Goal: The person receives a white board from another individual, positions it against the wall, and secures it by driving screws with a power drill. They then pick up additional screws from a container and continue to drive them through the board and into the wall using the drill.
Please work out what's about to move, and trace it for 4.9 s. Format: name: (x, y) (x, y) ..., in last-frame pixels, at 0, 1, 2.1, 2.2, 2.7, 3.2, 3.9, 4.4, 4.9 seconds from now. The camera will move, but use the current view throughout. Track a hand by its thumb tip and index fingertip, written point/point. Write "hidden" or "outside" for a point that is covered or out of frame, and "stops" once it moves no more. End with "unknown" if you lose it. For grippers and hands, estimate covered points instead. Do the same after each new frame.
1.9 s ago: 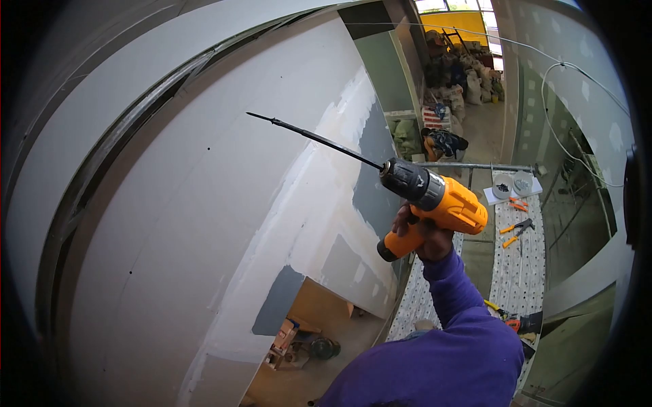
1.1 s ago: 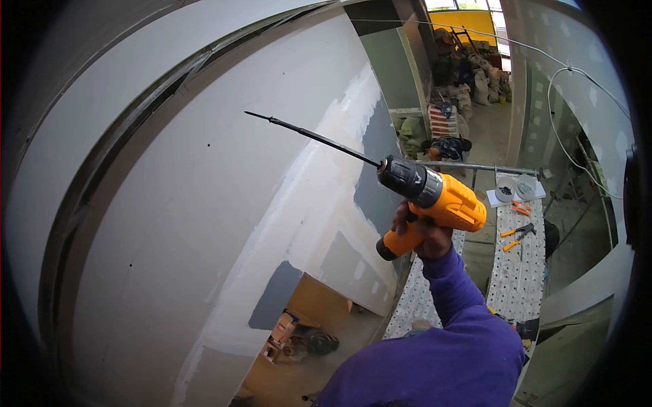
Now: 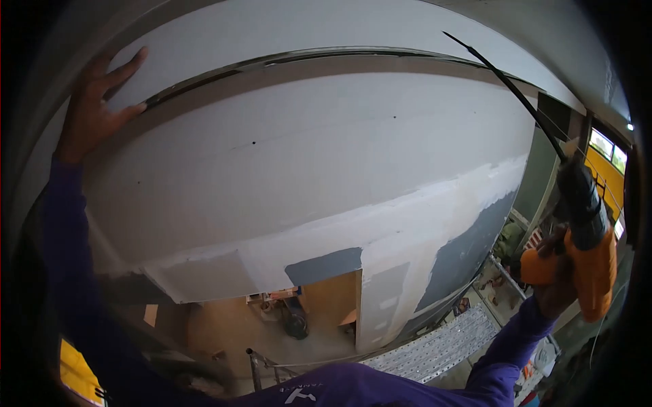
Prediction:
orange cordless drill: (589, 239) (526, 37) (534, 27) (540, 21) (588, 58) (581, 63) (585, 75) (578, 68) (576, 50)
black drywall screw: (451, 37) (252, 47) stops
left hand: (128, 106)/(144, 50) (137, 102)/(149, 57) (137, 100)/(147, 58) (139, 100)/(147, 58) (154, 79)/(134, 61) (179, 57)/(180, 47) (187, 57)/(184, 53) stops
right hand: (565, 256)/(573, 221) (515, 96)/(508, 44) (514, 103)/(515, 46) (516, 98)/(518, 44) (570, 146)/(577, 98) (525, 108)/(532, 60) (531, 139)/(544, 77) (534, 115)/(545, 47) (538, 98)/(544, 31)

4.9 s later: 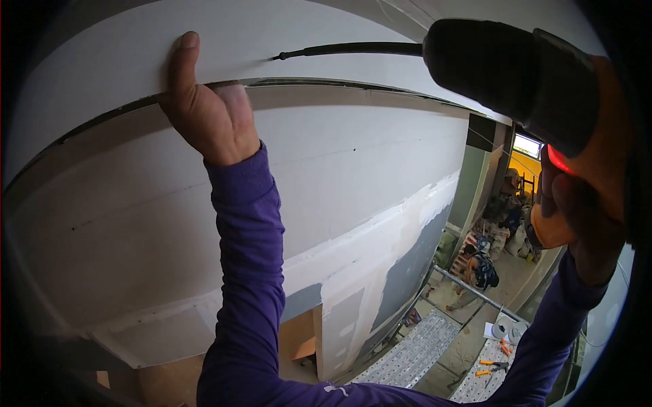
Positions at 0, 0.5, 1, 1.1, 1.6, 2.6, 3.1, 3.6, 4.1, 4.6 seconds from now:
orange cordless drill: (586, 127) (581, 118) (569, 101) (568, 98) (559, 98) (553, 185) (471, 332) (465, 368) (464, 364) (456, 372)
left hand: (193, 42)/(184, 37) (191, 41)/(185, 39) (192, 46)/(181, 39) (192, 45)/(181, 39) (189, 39)/(183, 35) (200, 43)/(186, 32) (318, 158)/(299, 132) (378, 358)/(373, 358) (432, 316)/(430, 313) (506, 319)/(507, 319)
right hand: (561, 154)/(564, 108) (562, 150)/(565, 101) (552, 142)/(554, 90) (551, 139)/(553, 87) (557, 149)/(559, 93) (533, 246)/(552, 202) (463, 342)/(468, 331) (464, 374)/(468, 369) (460, 366)/(467, 366) (454, 369)/(456, 374)

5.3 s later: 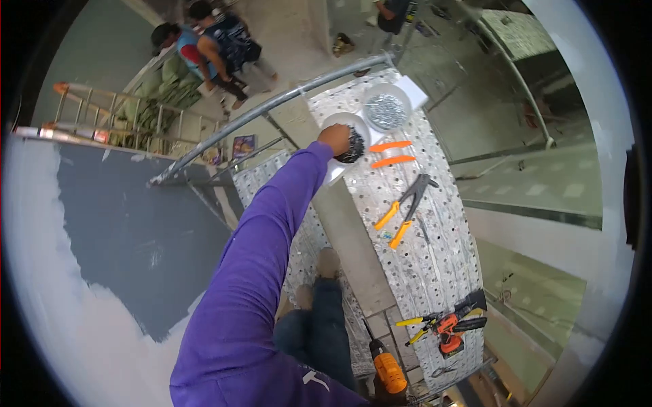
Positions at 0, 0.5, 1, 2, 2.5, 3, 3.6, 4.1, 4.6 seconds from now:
orange cordless drill: (387, 369) (388, 366) (395, 360) outside hidden (99, 406) hidden hidden hidden
handful of black screws: (351, 144) (346, 141) (323, 162) outside outside (115, 396) (82, 370) hidden hidden
left hand: (344, 142)/(344, 139) (349, 124)/(350, 127) (322, 149)/(328, 149) outside/(193, 404) outside (103, 384)/(101, 372) (73, 360)/(76, 358) unknown
right hand: (369, 373)/(378, 361) (375, 379)/(384, 365) (390, 371)/(402, 355) outside unknown

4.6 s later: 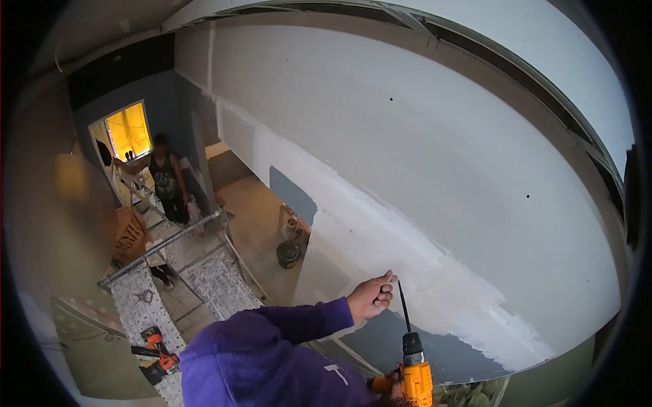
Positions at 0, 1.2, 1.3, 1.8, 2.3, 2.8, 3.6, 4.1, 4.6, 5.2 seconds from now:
orange cordless drill: (417, 379) outside outside outside outside outside outside outside outside outside
handful of black screws: (380, 296) hidden hidden (412, 324) hidden hidden hidden hidden hidden hidden
black drywall screw: (394, 277) (485, 306) (497, 306) (530, 340) (529, 345) (517, 346) (516, 344) (522, 325) (515, 313) (525, 352)
left hand: (389, 273)/(395, 281) (375, 350)/(370, 349) (351, 354)/(348, 351) (423, 325)/(425, 324) (486, 301)/(483, 306) (492, 333)/(488, 334) unknown
right hand: (393, 375)/(400, 366) outside/(446, 406) outside/(448, 406) outside outside outside outside outside (451, 406)/(463, 404) outside

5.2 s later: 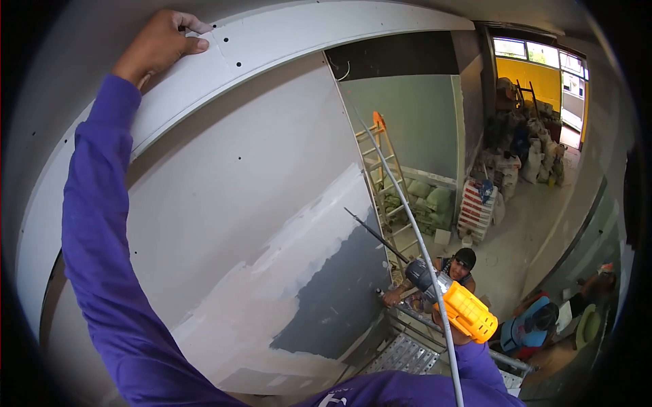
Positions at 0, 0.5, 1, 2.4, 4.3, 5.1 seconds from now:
orange cordless drill: (458, 303) (487, 292) (552, 206) (417, 44) (395, 47) (358, 44)
black drywall screw: (348, 212) (346, 170) (339, 101) (213, 99) (217, 95) (217, 93)
left hand: (203, 45)/(205, 32) (201, 66)/(202, 55) (199, 58)/(201, 47) (204, 60)/(203, 52) (204, 56)/(203, 51) (207, 53)/(204, 51)
right hand: (440, 309)/(451, 289) (465, 294)/(472, 281) (519, 222)/(527, 196) (400, 86)/(397, 76) (397, 86)/(386, 64) (383, 72)/(366, 42)

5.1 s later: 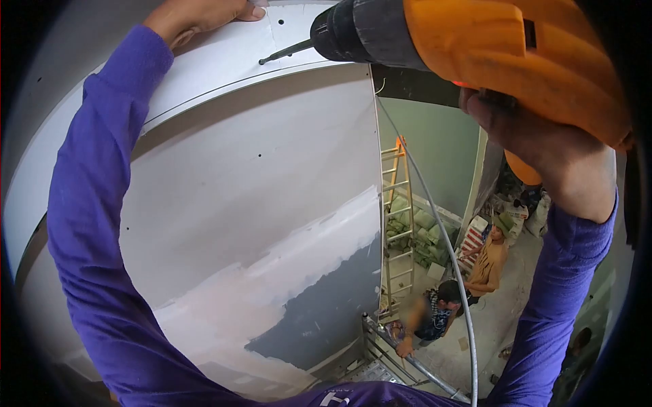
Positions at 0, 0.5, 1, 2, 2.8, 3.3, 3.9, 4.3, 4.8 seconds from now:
orange cordless drill: (479, 51) (484, 49) (493, 51) (563, 189) (597, 225) (606, 269) (422, 406) (438, 380) (473, 336)
handful of black screws: hidden hidden hidden outside outside (254, 280) (291, 377) (279, 359) (237, 283)
black drywall screw: (262, 62) (258, 63) (257, 63) (265, 49) stops
left hand: (262, 11)/(259, 10) (258, 12)/(253, 9) (255, 12)/(252, 9) (259, 5)/(250, 8) outside (281, 17)/(284, 7) (299, 372)/(302, 374) (326, 354)/(327, 354) (322, 243)/(324, 237)
right hand: (502, 95)/(486, 53) (489, 107)/(473, 56) (480, 134)/(461, 89) (526, 195)/(547, 163) (565, 234)/(577, 204) (580, 267)/(591, 244) outside/(414, 400) (423, 384)/(429, 377) (463, 340)/(462, 335)

